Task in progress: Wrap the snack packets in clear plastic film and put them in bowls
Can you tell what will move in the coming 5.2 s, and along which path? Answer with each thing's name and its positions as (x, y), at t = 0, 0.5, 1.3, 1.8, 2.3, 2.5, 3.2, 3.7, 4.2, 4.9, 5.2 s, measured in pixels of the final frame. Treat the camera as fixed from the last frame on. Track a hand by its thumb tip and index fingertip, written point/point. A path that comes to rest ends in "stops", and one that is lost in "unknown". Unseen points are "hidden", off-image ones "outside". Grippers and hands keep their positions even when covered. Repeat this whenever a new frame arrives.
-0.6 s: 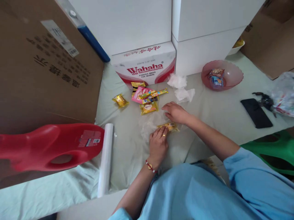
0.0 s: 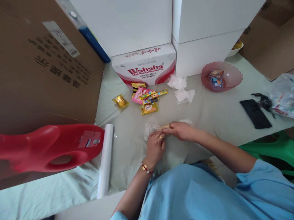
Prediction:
yellow snack packet: (164, 128) (164, 129) (163, 129) (166, 126) (161, 127) (161, 127) (169, 134) (229, 75) (228, 78) (227, 81) (227, 81)
clear plastic film sheet: (162, 128) (165, 129) (166, 128) (171, 126) (161, 127) (160, 127) (169, 134) (229, 75) hidden hidden hidden
clear plastic film sheet: (186, 95) (186, 95) (186, 95) (186, 95) (186, 95) (186, 95) (186, 95) (186, 95) (186, 95) (188, 96) (189, 112)
left hand: (161, 139)/(169, 134) (150, 130)/(153, 126) (159, 134)/(155, 138) (169, 138)/(172, 127) (168, 138)/(171, 129) (165, 144)/(170, 136) (169, 137)/(166, 132) (152, 149)/(152, 146) (149, 155)/(152, 150) (150, 153)/(152, 150) (163, 138)/(166, 139)
right hand: (169, 133)/(161, 132) (168, 134)/(161, 136) (169, 136)/(161, 136) (180, 126)/(180, 119) (164, 122)/(163, 123) (161, 125)/(161, 124) (173, 133)/(167, 131) (227, 78)/(228, 74) unknown

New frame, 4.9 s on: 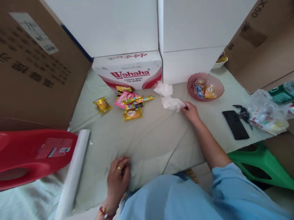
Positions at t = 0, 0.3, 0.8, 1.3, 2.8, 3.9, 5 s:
clear plastic film sheet: (173, 104) (172, 121) (153, 136) (153, 139) (153, 143) (147, 142) (148, 150)
left hand: (127, 165)/(130, 161) (142, 149)/(146, 148) (152, 140)/(153, 141) (141, 138)/(140, 142) (144, 157)/(146, 159) (158, 153)/(154, 156) (121, 155)/(120, 152)
right hand: (180, 108)/(181, 107) (179, 128)/(180, 130) (164, 142)/(166, 133) (168, 135)/(169, 138) (178, 137)/(176, 138) (160, 173)/(158, 177) (167, 138)/(168, 139)

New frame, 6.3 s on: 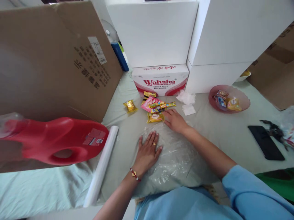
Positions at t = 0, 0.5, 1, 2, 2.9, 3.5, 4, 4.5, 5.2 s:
yellow snack packet: (155, 117) (169, 134) (172, 146) (169, 144) (175, 144) (176, 143) (171, 144) (172, 145) (172, 141)
clear plastic film sheet: (169, 153) (169, 153) (169, 153) (169, 153) (169, 139) (164, 137) (165, 142) (170, 146) (177, 141)
left hand: (160, 147)/(159, 134) (160, 147)/(159, 134) (161, 147)/(159, 134) (160, 145)/(158, 133) (151, 146)/(150, 148) (171, 156)/(179, 147) (168, 155)/(176, 151) (152, 136)/(150, 133) (178, 154)/(181, 144)
right hand: (165, 121)/(161, 114) (174, 133)/(173, 137) (176, 150)/(172, 141) (173, 147)/(166, 139) (193, 141)/(189, 142) (173, 128)/(169, 119) (176, 148)/(169, 147) (177, 151)/(169, 152) (188, 144)/(182, 139)

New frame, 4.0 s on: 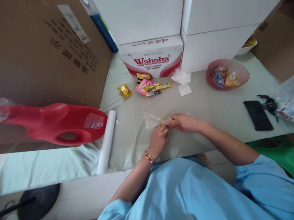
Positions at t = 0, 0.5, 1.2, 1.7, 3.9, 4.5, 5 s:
yellow snack packet: (167, 123) (168, 125) (167, 121) (163, 122) (213, 75) (217, 78) (217, 78)
clear plastic film sheet: (161, 122) (166, 125) (172, 120) (163, 122) (213, 76) hidden hidden
clear plastic film sheet: (181, 76) (181, 76) (181, 76) (181, 76) (181, 76) (182, 77) (183, 119)
left hand: (165, 133)/(172, 129) (147, 117)/(145, 114) (173, 131)/(177, 123) (171, 131)/(174, 127) (146, 147)/(149, 143) (145, 147)/(148, 145) (171, 134)/(165, 122)
right hand: (171, 126)/(165, 126) (173, 129)/(165, 131) (183, 122)/(178, 118) (169, 117)/(169, 118) (211, 66)/(212, 69) (188, 77)/(188, 79) (189, 123)/(190, 125)

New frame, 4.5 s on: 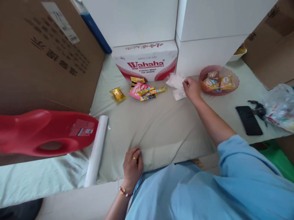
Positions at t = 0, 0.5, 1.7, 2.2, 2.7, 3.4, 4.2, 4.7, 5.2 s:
clear plastic film sheet: (177, 82) (177, 126) (169, 133) (172, 135) (165, 137) (183, 142) (177, 134) (176, 129) (159, 135)
left hand: (138, 154)/(142, 152) (165, 142)/(160, 128) (153, 138)/(151, 139) (151, 136)/(151, 138) (143, 140)/(141, 141) (186, 159)/(180, 150) (173, 145)/(173, 148) (165, 139)/(163, 141) unknown
right hand: (183, 83)/(183, 84) (183, 131)/(184, 132) (186, 126)/(187, 128) (190, 127)/(190, 130) (195, 131)/(192, 131) (184, 129)/(184, 131) (186, 127)/(188, 117) (182, 132)/(181, 127) (180, 130)/(180, 130)

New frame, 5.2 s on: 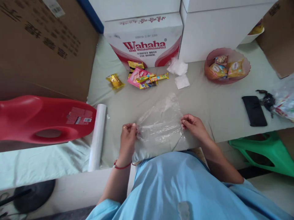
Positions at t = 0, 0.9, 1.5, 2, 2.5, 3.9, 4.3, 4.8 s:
golden yellow snack packet: (115, 81) (115, 81) (115, 81) (115, 81) (115, 81) (115, 80) (117, 90) (159, 103)
clear plastic film sheet: (159, 125) (159, 113) (159, 111) (164, 113) stops
right hand: (181, 120)/(181, 120) (179, 98)/(180, 100) (180, 97)/(180, 99) (183, 98)/(182, 99) (170, 123)/(168, 113) (207, 112)/(204, 111) stops

